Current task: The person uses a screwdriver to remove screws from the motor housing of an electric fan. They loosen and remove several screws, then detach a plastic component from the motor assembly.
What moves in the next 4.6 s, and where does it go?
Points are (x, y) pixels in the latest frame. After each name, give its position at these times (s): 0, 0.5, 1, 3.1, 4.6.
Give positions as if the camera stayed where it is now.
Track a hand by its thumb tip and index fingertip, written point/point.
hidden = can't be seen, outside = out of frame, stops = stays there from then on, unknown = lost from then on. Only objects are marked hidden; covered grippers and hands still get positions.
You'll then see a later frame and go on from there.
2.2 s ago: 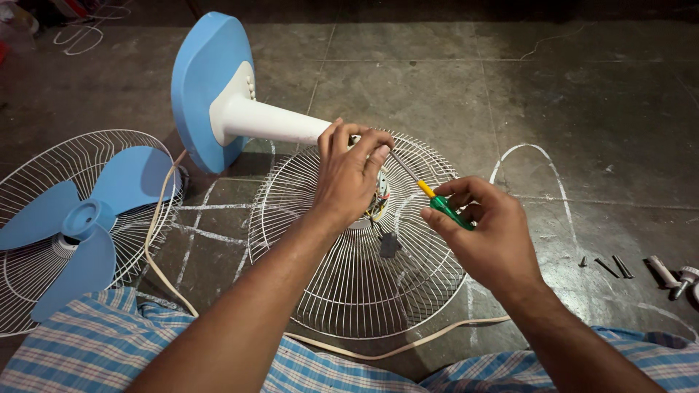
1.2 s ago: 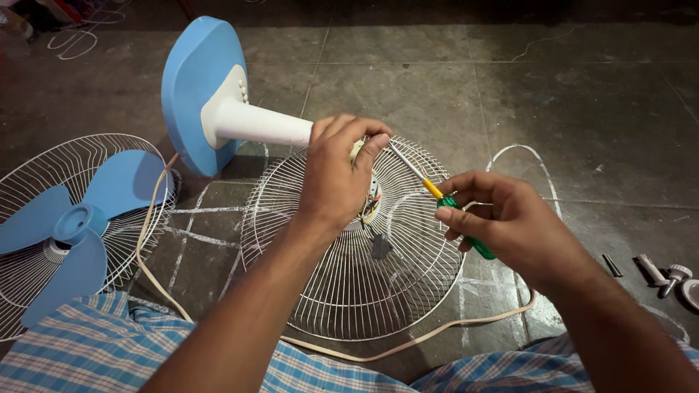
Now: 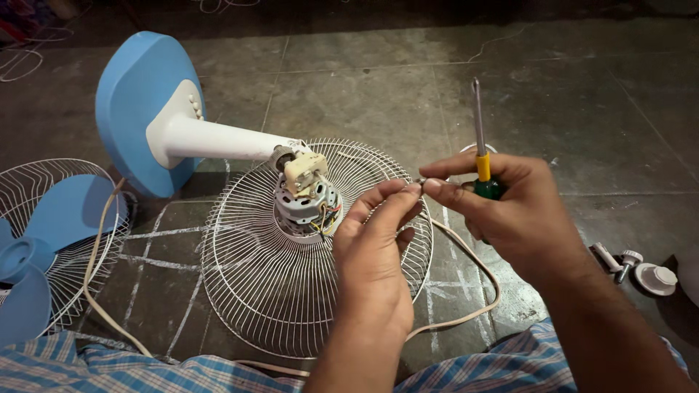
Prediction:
green and yellow screwdriver: (484, 170) (530, 158) (556, 211) (360, 252) (357, 247)
small dark screw: (419, 181) (476, 182) hidden (495, 232) (495, 232)
left hand: (405, 194)/(399, 187) (462, 185)/(451, 179) (483, 195)/(499, 209) (288, 189)/(288, 161) (287, 188)/(286, 161)
right hand: (433, 191)/(427, 175) (490, 181)/(486, 181) (535, 231)/(539, 232) (369, 255)/(362, 235) (358, 264)/(360, 235)

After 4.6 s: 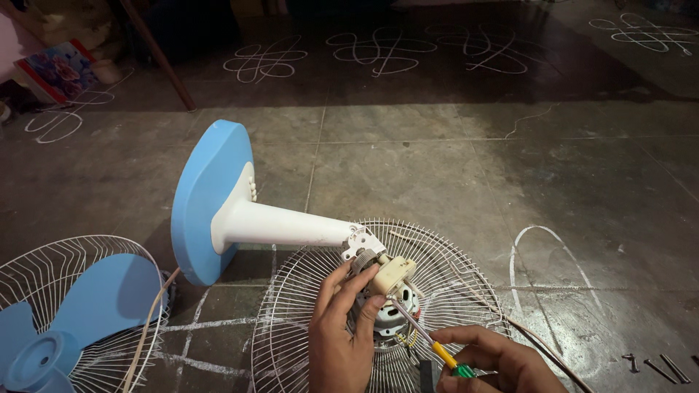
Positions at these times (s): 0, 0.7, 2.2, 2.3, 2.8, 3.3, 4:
right hand: (452, 382)/(444, 340) (464, 371)/(449, 346) (466, 351)/(445, 352) (459, 352)/(445, 351) (451, 368)/(451, 338) stops

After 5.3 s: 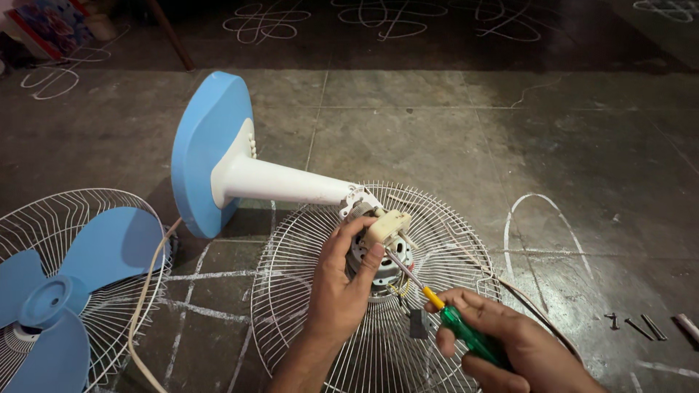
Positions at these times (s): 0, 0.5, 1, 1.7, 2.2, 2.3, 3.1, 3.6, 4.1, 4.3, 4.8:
right hand: (464, 301)/(446, 320) (455, 299)/(450, 313) (438, 308)/(437, 289) (468, 298)/(437, 304) (456, 298)/(428, 327) (458, 299)/(435, 327) (466, 296)/(452, 317) (439, 320)/(445, 292) (448, 294)/(439, 306) (443, 313)/(448, 303) (453, 300)/(451, 295)

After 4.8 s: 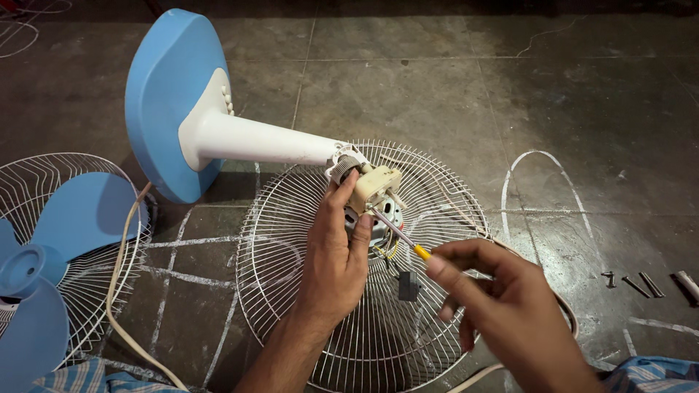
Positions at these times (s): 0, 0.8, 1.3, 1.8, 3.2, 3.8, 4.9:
left hand: (370, 218)/(355, 174) (371, 220)/(354, 175) (372, 220)/(355, 175) (372, 220)/(355, 175) (373, 218)/(354, 174) (370, 228)/(348, 178) (372, 212)/(370, 220)
right hand: (444, 268)/(443, 262) (437, 286)/(450, 266) (454, 258)/(444, 265) (436, 285)/(448, 264) (442, 267)/(437, 269) (438, 280)/(438, 273) (439, 276)/(429, 280)

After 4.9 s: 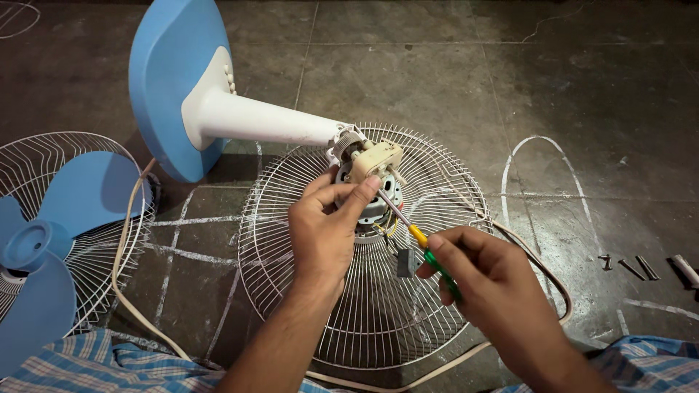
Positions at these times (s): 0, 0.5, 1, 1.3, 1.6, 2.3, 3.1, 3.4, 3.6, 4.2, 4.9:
green and yellow screwdriver: (419, 237) (424, 233) (422, 239) (418, 239) (421, 239) (421, 240) (429, 248) (425, 247) (428, 243) (435, 227) (390, 193)
right hand: (436, 245)/(426, 250) (418, 264)/(433, 238) (454, 242)/(430, 267) (432, 252)/(424, 260) (425, 257)/(426, 256) (417, 267)/(428, 252) (421, 268)/(430, 264) (421, 270)/(428, 266) (421, 264)/(427, 260) (411, 239)/(417, 242) (376, 208)/(387, 190)

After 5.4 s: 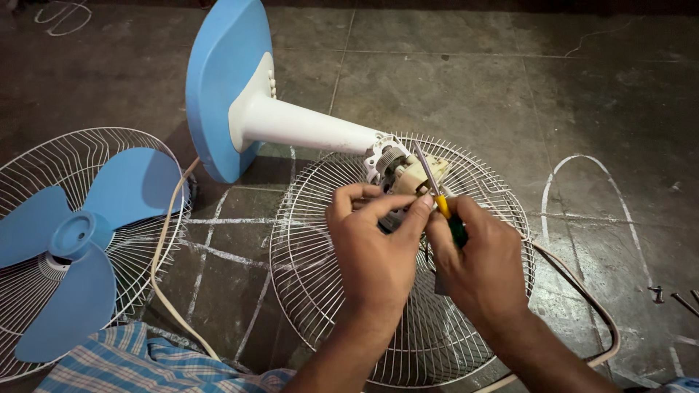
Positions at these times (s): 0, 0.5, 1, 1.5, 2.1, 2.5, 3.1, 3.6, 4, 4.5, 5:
green and yellow screwdriver: (443, 207) (482, 197) (686, 242) (657, 250) outside outside outside outside outside outside (638, 231)
small dark screw: (429, 205) (453, 211) (639, 243) (642, 260) hidden hidden hidden (653, 283) (653, 283) hidden hidden
left hand: (430, 204)/(412, 202) (426, 200)/(399, 198) (555, 252)/(550, 244) (654, 252)/(642, 251) (624, 247)/(625, 268) (650, 249)/(641, 272) (661, 242)/(639, 267) (606, 264)/(594, 273) (617, 273)/(616, 282) (633, 278)/(618, 283) (491, 288)/(475, 267)
right hand: (430, 216)/(441, 214) (464, 213)/(459, 217) (649, 252)/(640, 255) (645, 273)/(642, 270) outside outside outside outside outside outside (590, 237)/(593, 245)

